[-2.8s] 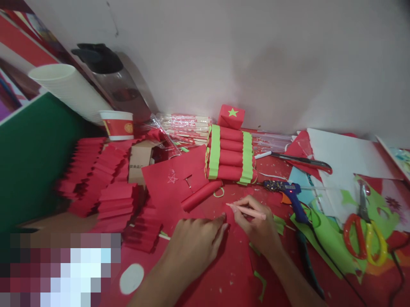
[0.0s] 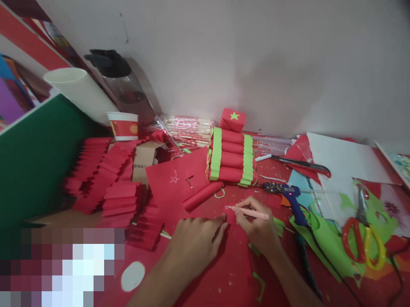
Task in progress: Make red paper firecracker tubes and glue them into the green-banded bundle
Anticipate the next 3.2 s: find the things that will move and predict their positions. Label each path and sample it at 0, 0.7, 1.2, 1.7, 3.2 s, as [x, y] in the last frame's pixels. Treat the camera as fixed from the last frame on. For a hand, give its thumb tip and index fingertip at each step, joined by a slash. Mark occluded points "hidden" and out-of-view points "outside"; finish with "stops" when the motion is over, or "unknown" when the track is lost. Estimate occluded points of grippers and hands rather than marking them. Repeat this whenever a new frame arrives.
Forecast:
pink pen: [249, 211] [249, 213] [249, 212] [257, 207] [253, 223]
red paper sheet: [229, 260] [229, 260] [229, 260] [229, 260] [229, 243]
left hand: [222, 225]/[225, 221] [222, 224]/[225, 221] [222, 224]/[225, 220] [225, 224]/[225, 225] [224, 225]/[232, 210]
right hand: [236, 210]/[237, 213] [236, 213]/[238, 217] [235, 210]/[235, 211] [243, 202]/[245, 206] [248, 226]/[240, 226]

